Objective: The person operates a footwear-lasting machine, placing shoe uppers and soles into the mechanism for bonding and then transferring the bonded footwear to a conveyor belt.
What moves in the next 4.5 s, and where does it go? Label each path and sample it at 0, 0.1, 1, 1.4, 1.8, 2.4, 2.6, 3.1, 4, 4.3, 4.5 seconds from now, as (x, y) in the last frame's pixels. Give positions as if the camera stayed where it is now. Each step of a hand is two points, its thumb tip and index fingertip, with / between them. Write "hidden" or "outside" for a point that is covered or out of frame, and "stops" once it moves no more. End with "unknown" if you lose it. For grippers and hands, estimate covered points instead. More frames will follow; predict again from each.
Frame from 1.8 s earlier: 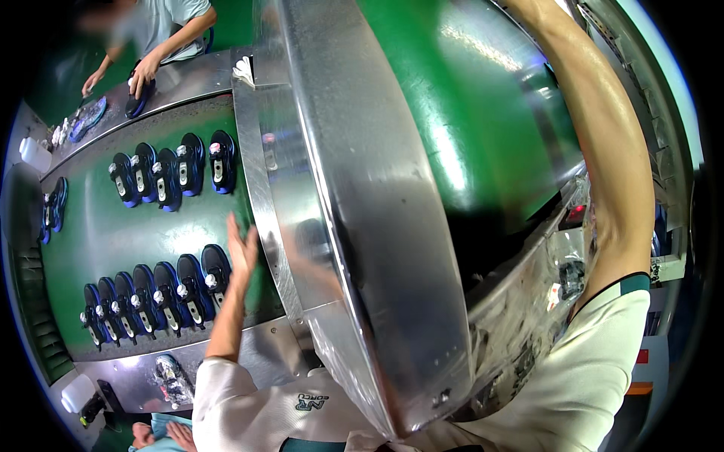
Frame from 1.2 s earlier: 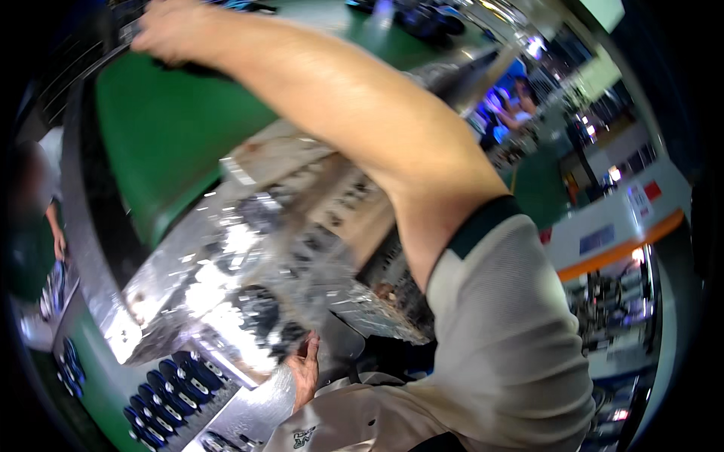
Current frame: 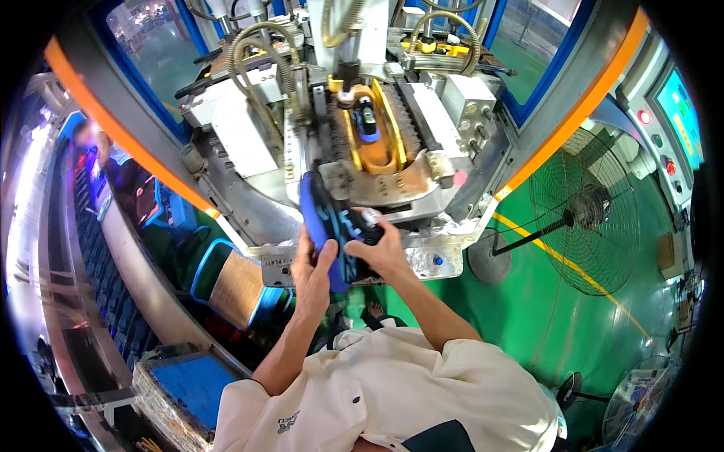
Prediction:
black and blue sneaker: (330, 229) (375, 210) (372, 116) (354, 126) (338, 132) (338, 132) hidden hidden hidden hidden hidden
black and blue sneaker: (365, 119) (365, 119) (315, 163) (221, 293) (260, 366) outside outside outside stops
black and blue sneaker: hidden hidden hidden hidden hidden hidden hidden hidden hidden (135, 391) (210, 298)
left hand: (331, 243)/(319, 219) (355, 219)/(345, 199) (304, 197)/(307, 192) (226, 339)/(227, 335) (278, 379)/(281, 375) outside (295, 451)/outside outside outside/(139, 441) (158, 397)/(155, 365) (216, 305)/(225, 285)
right hand: (344, 251)/(351, 214) (382, 226)/(389, 201) (374, 110)/(389, 104) (346, 122)/(367, 106) (314, 265)/(307, 261) (118, 361)/(113, 360) unknown

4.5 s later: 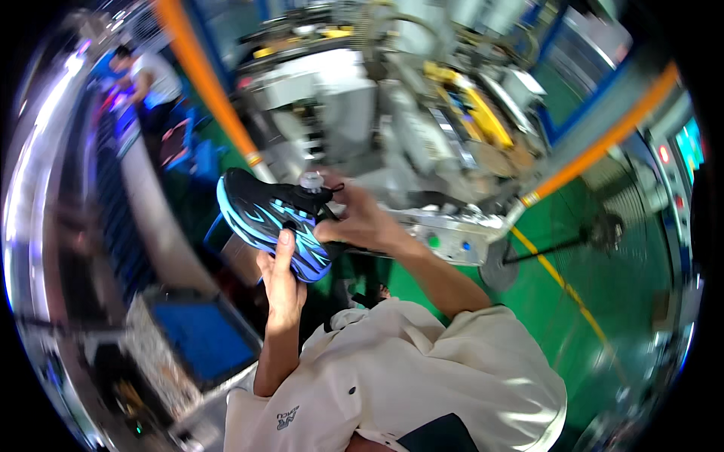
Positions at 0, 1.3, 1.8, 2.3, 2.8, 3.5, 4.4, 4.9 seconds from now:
black and blue sneaker: (277, 223) (426, 103) (408, 91) (411, 102) hidden hidden hidden hidden
black and blue sneaker: hidden (382, 126) (287, 249) (292, 374) (249, 427) hidden hidden hidden
black and blue sneaker: hidden hidden hidden hidden hidden hidden (260, 238) (481, 156)
left hand: (281, 232)/(287, 217) (357, 166)/(354, 162) (289, 296)/(286, 293) (307, 376)/(311, 370) (258, 414)/(264, 425) (273, 405)/(270, 403) (260, 262)/(254, 230) (458, 170)/(441, 159)
right hand: (317, 233)/(312, 181) (430, 94)/(442, 93) (403, 99)/(411, 84) (349, 214)/(343, 206) (118, 327)/(116, 331) unknown

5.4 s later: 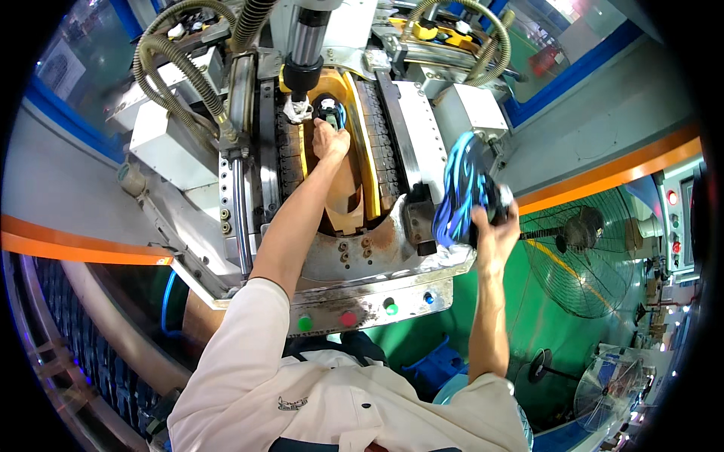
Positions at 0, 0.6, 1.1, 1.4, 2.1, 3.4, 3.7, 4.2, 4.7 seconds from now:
black and blue sneaker: (466, 192) (322, 126) (298, 145) (298, 145) hidden hidden hidden hidden hidden
black and blue sneaker: (329, 115) (200, 342) (254, 406) (284, 451) outside hidden hidden hidden hidden
black and blue sneaker: hidden hidden hidden hidden hidden hidden outside (468, 276) (451, 185)
black and blue sneaker: hidden hidden hidden hidden hidden hidden hidden (363, 136) (315, 136)
left hand: (342, 130)/(322, 125) (207, 377)/(204, 364) (266, 409)/(268, 399) (296, 451)/(297, 444) outside outside/(183, 436) (262, 385)/(242, 356) (370, 185)/(344, 166) (319, 140)/(312, 142)
right hand: (474, 211)/(496, 188) (318, 117)/(333, 106) (280, 309)/(271, 308) (266, 295)/(259, 285) unknown

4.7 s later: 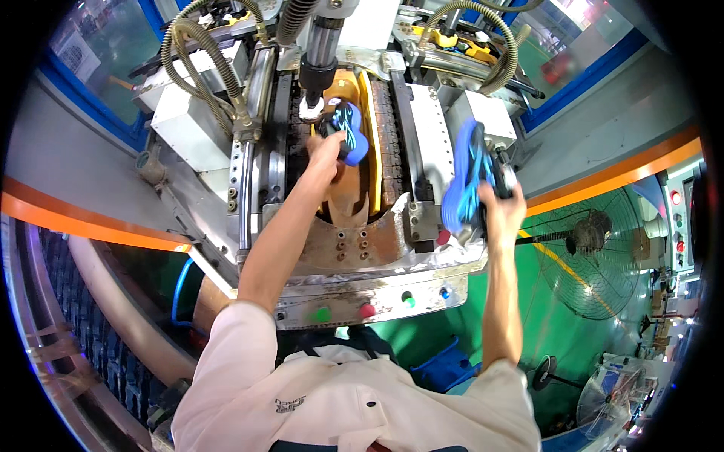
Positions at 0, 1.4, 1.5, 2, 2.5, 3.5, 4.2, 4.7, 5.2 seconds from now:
black and blue sneaker: hidden hidden hidden hidden hidden hidden (377, 130) (338, 160) (199, 366)
black and blue sneaker: (475, 181) (282, 284) (282, 284) hidden hidden hidden hidden hidden hidden
black and blue sneaker: (344, 132) outside outside outside hidden hidden hidden hidden hidden
black and blue sneaker: hidden hidden hidden hidden hidden (204, 402) (470, 241) (436, 142) (344, 125)
left hand: (346, 137)/(338, 139) outside outside (296, 450)/outside (302, 449)/(304, 448) (220, 430)/(210, 397) (376, 155)/(352, 148) (329, 163)/(331, 164) (209, 399)/(209, 385)
right hand: (480, 185)/(494, 173) (237, 301)/(228, 299) (203, 329)/(196, 328) unknown

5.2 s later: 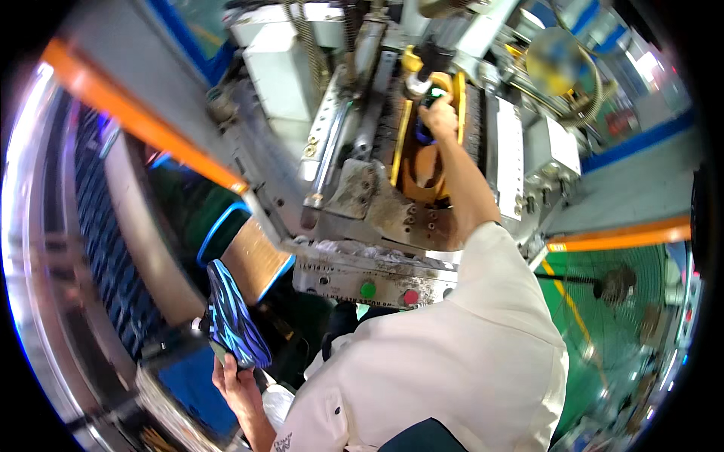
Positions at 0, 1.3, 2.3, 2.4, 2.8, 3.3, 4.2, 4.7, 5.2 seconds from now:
black and blue sneaker: (234, 318) outside outside stops
black and blue sneaker: hidden hidden hidden hidden hidden (504, 197) (444, 133) (243, 297) (269, 406)
black and blue sneaker: hidden hidden hidden hidden (139, 446) (327, 319) (529, 153) (435, 113) (424, 128)
left hand: (227, 356)/(229, 341) outside (253, 450)/(255, 450) (246, 443)/(243, 438) outside/(155, 414) (313, 327)/(308, 287) (426, 139)/(420, 135) (235, 342)/(222, 331) (289, 392)/(290, 386)

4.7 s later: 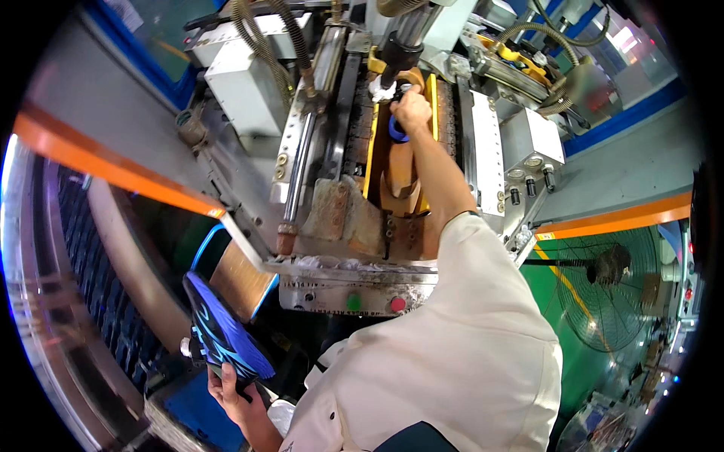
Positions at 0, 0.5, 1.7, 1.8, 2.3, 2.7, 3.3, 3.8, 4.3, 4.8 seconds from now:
black and blue sneaker: (225, 330) (270, 424) outside outside stops
black and blue sneaker: (402, 114) (387, 135) hidden hidden hidden hidden hidden hidden hidden hidden
left hand: (228, 369)/(217, 358) (289, 407)/(291, 401) (292, 442)/(298, 447) outside outside (214, 437)/(196, 439) (208, 438)/(196, 441) stops
right hand: (395, 105)/(414, 95) (329, 282)/(322, 277) (137, 375)/(132, 371) (138, 378)/(137, 371) (146, 391)/(151, 386) (148, 399)/(153, 394) (152, 398)/(155, 392) (145, 392)/(143, 384) (143, 387)/(140, 379) (144, 391)/(143, 385)

